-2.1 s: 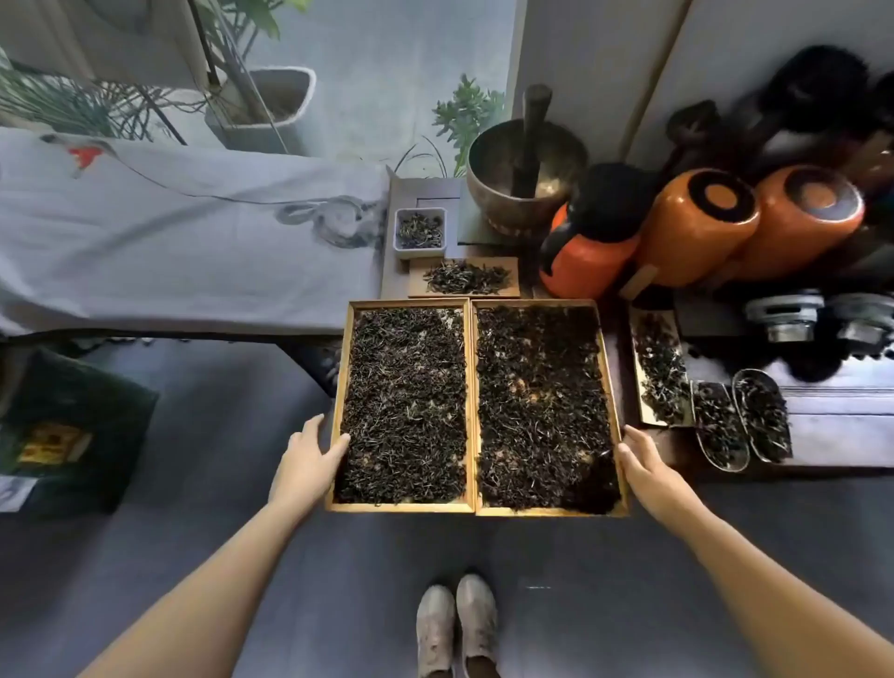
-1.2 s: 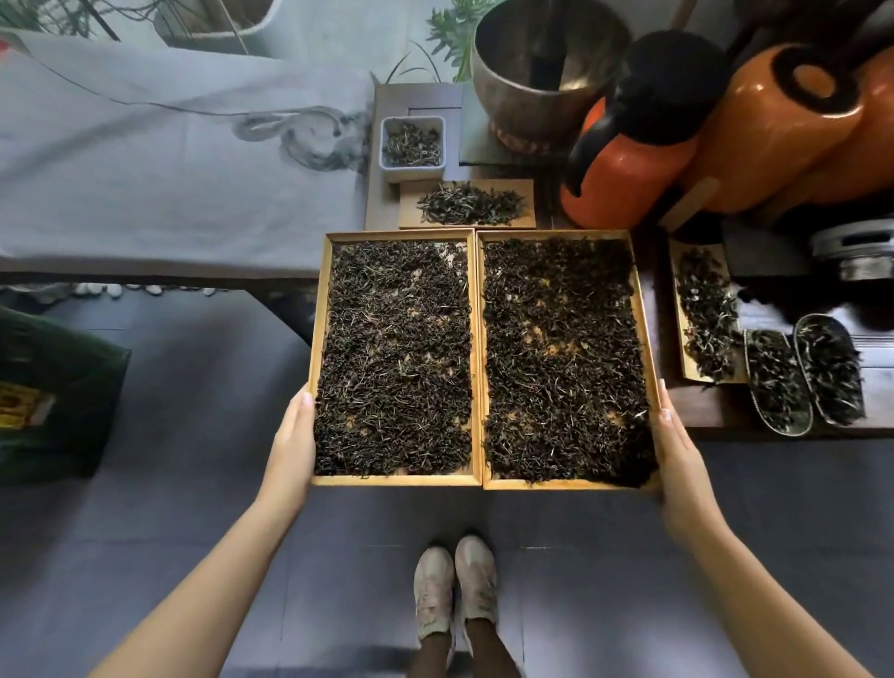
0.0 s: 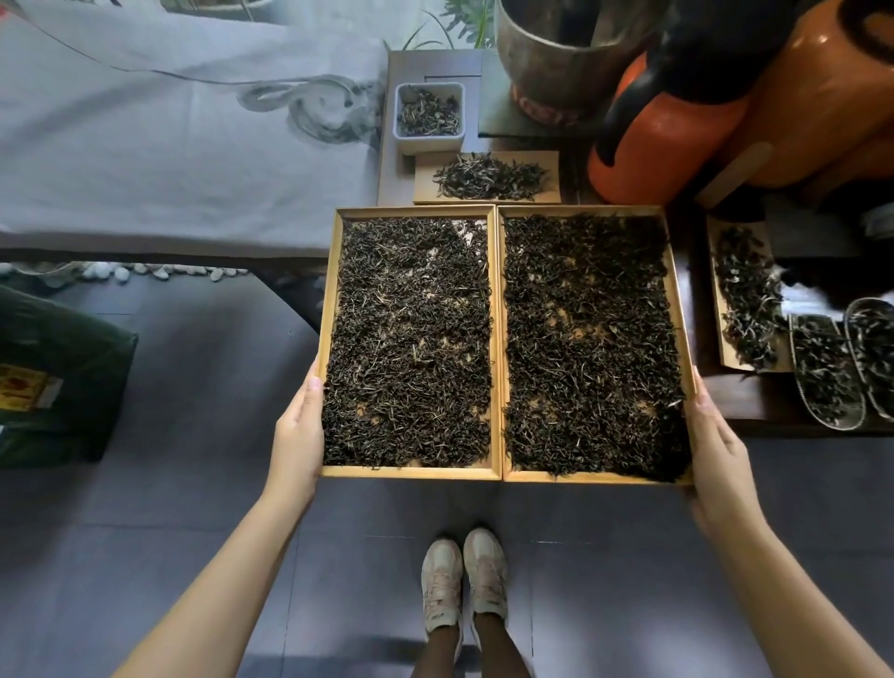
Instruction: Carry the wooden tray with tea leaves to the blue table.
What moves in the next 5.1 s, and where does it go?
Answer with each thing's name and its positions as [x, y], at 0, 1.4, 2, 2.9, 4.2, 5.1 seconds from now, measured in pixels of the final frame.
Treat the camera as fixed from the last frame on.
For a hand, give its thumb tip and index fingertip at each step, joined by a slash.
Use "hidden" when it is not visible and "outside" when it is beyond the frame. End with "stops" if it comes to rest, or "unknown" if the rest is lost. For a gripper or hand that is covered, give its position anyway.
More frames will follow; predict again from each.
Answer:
wooden tea tray: [412, 341] [236, 340] outside hidden hidden hidden
wooden tea tray: [594, 343] [471, 290] outside hidden hidden hidden
batch of dark tea leaves: [412, 341] [236, 340] outside hidden hidden hidden
left hand: [315, 376]/[329, 358] [87, 408]/[121, 383] outside unknown
right hand: [692, 396]/[673, 377] [596, 322]/[573, 307] [163, 65]/[183, 75] unknown

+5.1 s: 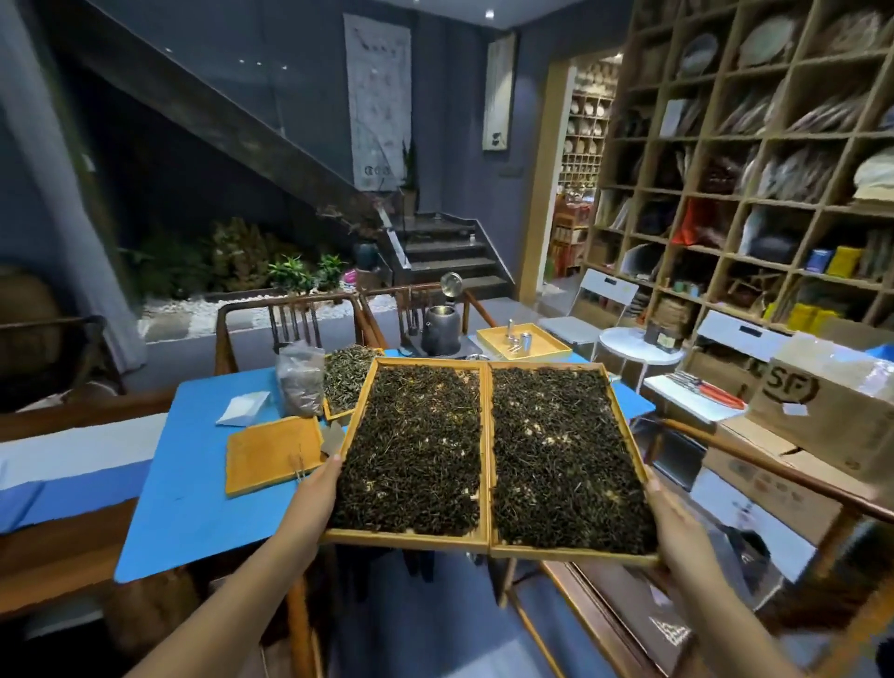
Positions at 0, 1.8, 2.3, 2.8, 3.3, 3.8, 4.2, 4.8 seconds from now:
wooden tea tray: [415, 449] hidden hidden hidden [381, 465] [386, 461] [387, 455] [403, 417]
wooden tea tray: [564, 454] hidden hidden hidden [456, 470] [455, 469] [461, 452] [461, 452]
batch of dark tea leaves: [415, 449] hidden hidden hidden [381, 466] [386, 462] [387, 456] [404, 418]

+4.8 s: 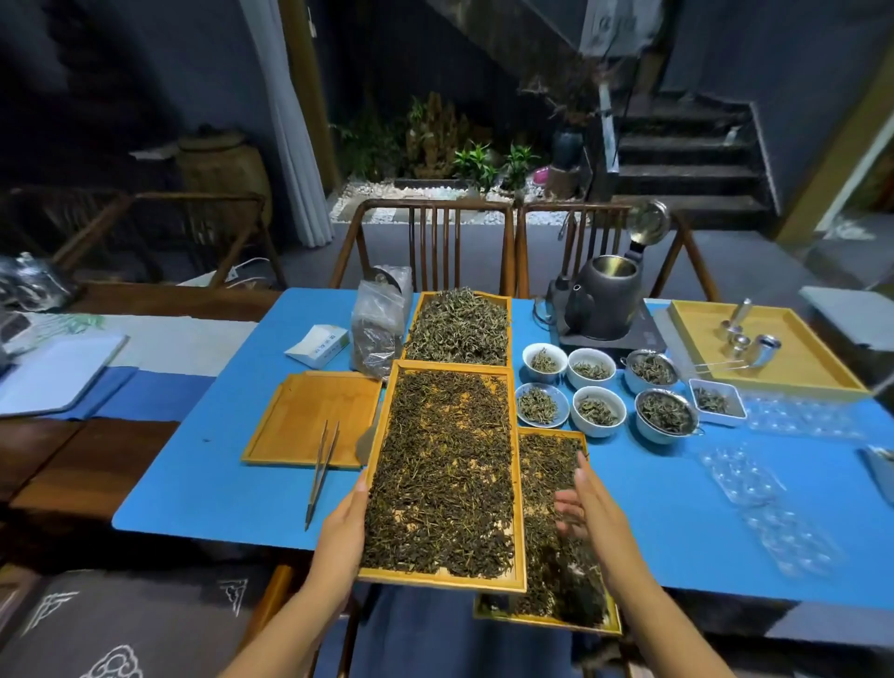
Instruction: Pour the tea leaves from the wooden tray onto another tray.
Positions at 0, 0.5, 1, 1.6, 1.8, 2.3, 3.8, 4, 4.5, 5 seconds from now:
wooden tea tray: [446, 471] [464, 453] [417, 425] [403, 430] [395, 435] [385, 427] [388, 430] [386, 427] [386, 424] [394, 424]
batch of dark tea leaves: [446, 474] [464, 456] [418, 427] [403, 432] [397, 437] [380, 414] [396, 413] [397, 413] [401, 414] [403, 408]
left hand: [364, 480]/[370, 474] [380, 462]/[387, 449] [325, 424]/[350, 430] [316, 426]/[319, 422] [355, 401]/[357, 382] [408, 463]/[420, 418] [361, 396]/[367, 381] [355, 394]/[360, 381] [336, 393]/[345, 379] [350, 382]/[351, 376]
right hand: [572, 472]/[575, 450] [538, 447]/[533, 430] [480, 413]/[478, 400] [450, 412]/[453, 401] [442, 412]/[439, 402] [431, 399]/[421, 392] [426, 399]/[424, 388] [423, 396]/[420, 385] [427, 394]/[423, 381] [431, 392]/[426, 381]

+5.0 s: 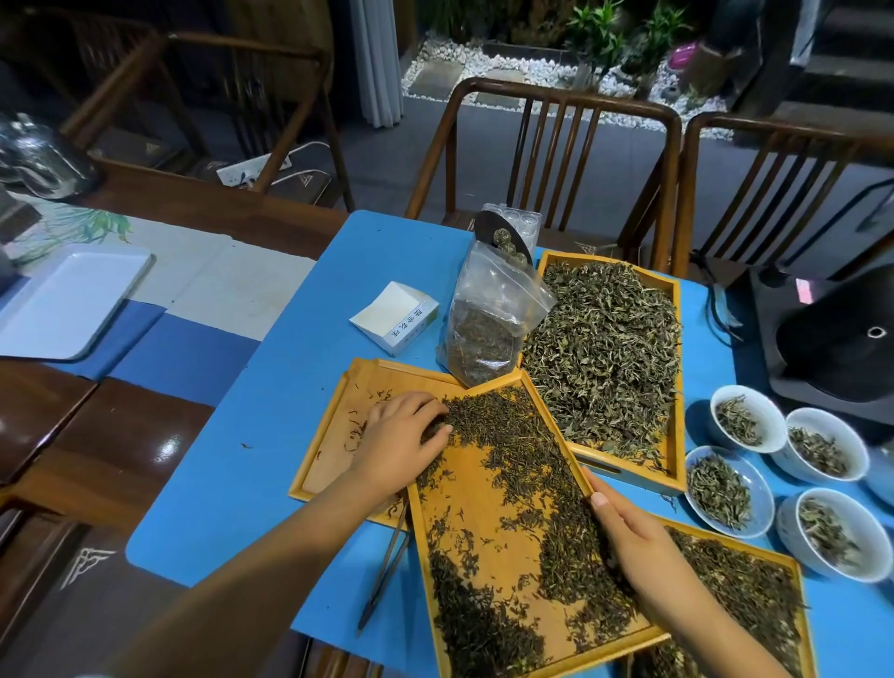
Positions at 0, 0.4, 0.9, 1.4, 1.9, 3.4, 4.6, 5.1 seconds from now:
wooden tea tray: [521, 528] [515, 516] [512, 523] [508, 534] [518, 540] [529, 523] [521, 531] [534, 544]
batch of dark tea leaves: [527, 482] [496, 439] [486, 440] [441, 441] [416, 437] [412, 448] [405, 458] [398, 435]
left hand: [449, 422]/[449, 404] [587, 597]/[583, 491] [623, 584]/[586, 472] [566, 482]/[528, 411] [509, 432]/[505, 402] [501, 553]/[510, 498] [496, 556]/[518, 507] [468, 469]/[475, 423]
right hand: [591, 492]/[578, 462] [591, 484]/[575, 453] [594, 486]/[570, 461] [590, 496]/[563, 471] [596, 496]/[568, 472] [615, 490]/[598, 466] [610, 493]/[584, 471] [618, 504]/[590, 475]

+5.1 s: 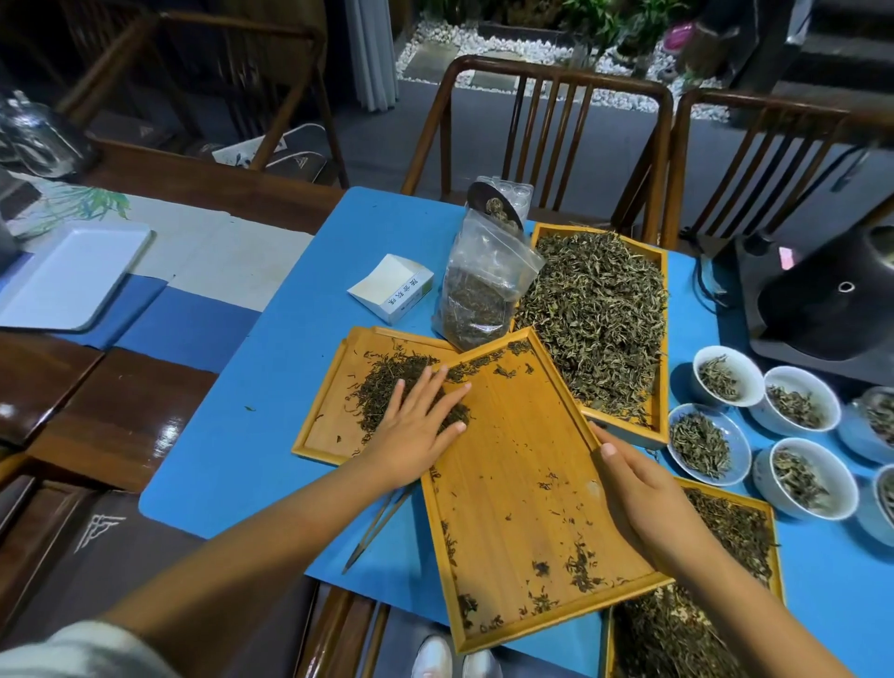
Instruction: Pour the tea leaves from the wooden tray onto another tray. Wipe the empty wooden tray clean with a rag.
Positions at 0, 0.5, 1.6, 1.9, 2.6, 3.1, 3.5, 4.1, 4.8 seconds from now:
wooden tea tray: [522, 482] [526, 495] [534, 492] [536, 497] [584, 485] [656, 474] [661, 492] [622, 454] [560, 446]
gray-brown rag: hidden hidden hidden hidden [459, 482] [489, 473] [492, 471] [482, 437] [421, 444]
batch of dark tea leaves: [395, 391] [392, 391] [401, 406] [405, 407] [396, 392] [393, 399] stops
left hand: [462, 421]/[468, 379] [443, 382]/[439, 359] [413, 375]/[394, 382] [412, 372]/[397, 382] [451, 390]/[441, 390] [501, 474]/[470, 420] [487, 461]/[479, 457] [476, 419]/[474, 398] [431, 423]/[440, 396]
right hand: [600, 442]/[575, 419] [608, 452]/[586, 429] [622, 453]/[599, 436] [628, 458]/[603, 436] [696, 498]/[674, 463] [790, 512]/[774, 474] [794, 532]/[772, 491] [748, 484]/[723, 445] [668, 456]/[646, 424]

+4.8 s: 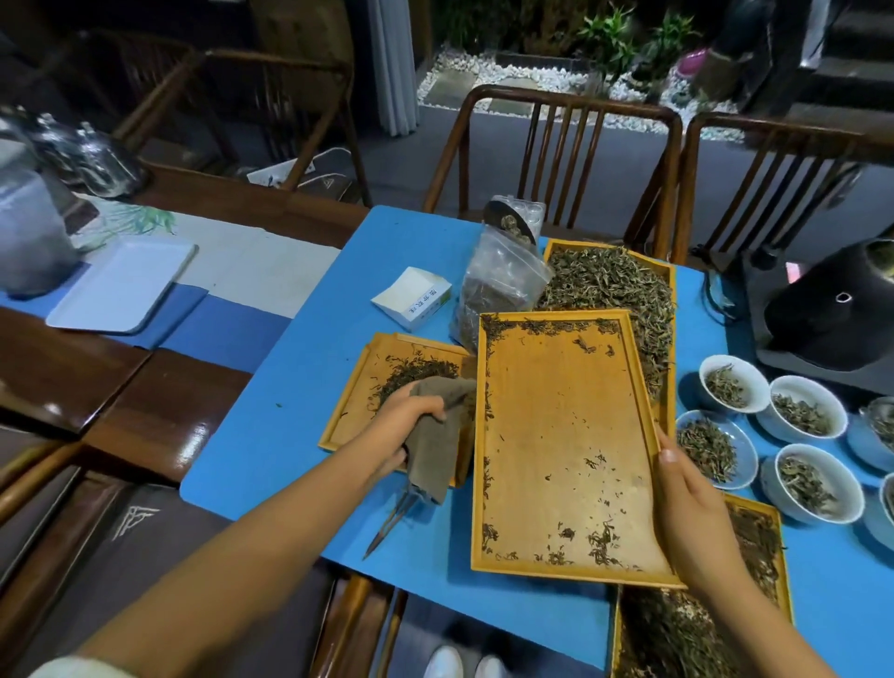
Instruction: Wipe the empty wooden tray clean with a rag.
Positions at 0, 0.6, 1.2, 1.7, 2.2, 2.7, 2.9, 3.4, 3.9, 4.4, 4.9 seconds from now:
wooden tea tray: [567, 440] [531, 439] [521, 436] [521, 425] [526, 441] [530, 433] [531, 436] [522, 466] [548, 453] [543, 475] [531, 505]
gray-brown rag: [439, 433] [415, 433] [568, 466] [574, 519] [493, 407] [595, 487] [594, 478] [510, 382] [533, 501] [507, 487] [445, 391]
left hand: [448, 416]/[456, 393] [439, 413]/[436, 394] [575, 494]/[578, 471] [565, 536]/[586, 517] [500, 426]/[507, 405] [596, 513]/[601, 481] [596, 495]/[594, 457] [511, 393]/[509, 371] [542, 504]/[546, 471] [501, 500]/[507, 470] [448, 400]/[445, 383]
right hand: [668, 449]/[648, 421] [625, 441]/[609, 413] [612, 436]/[600, 409] [607, 429]/[594, 404] [611, 438]/[596, 411] [619, 432]/[604, 407] [620, 435]/[608, 411] [610, 458]/[591, 433] [637, 450]/[617, 425] [630, 447]/[608, 427] [616, 465]/[595, 443]

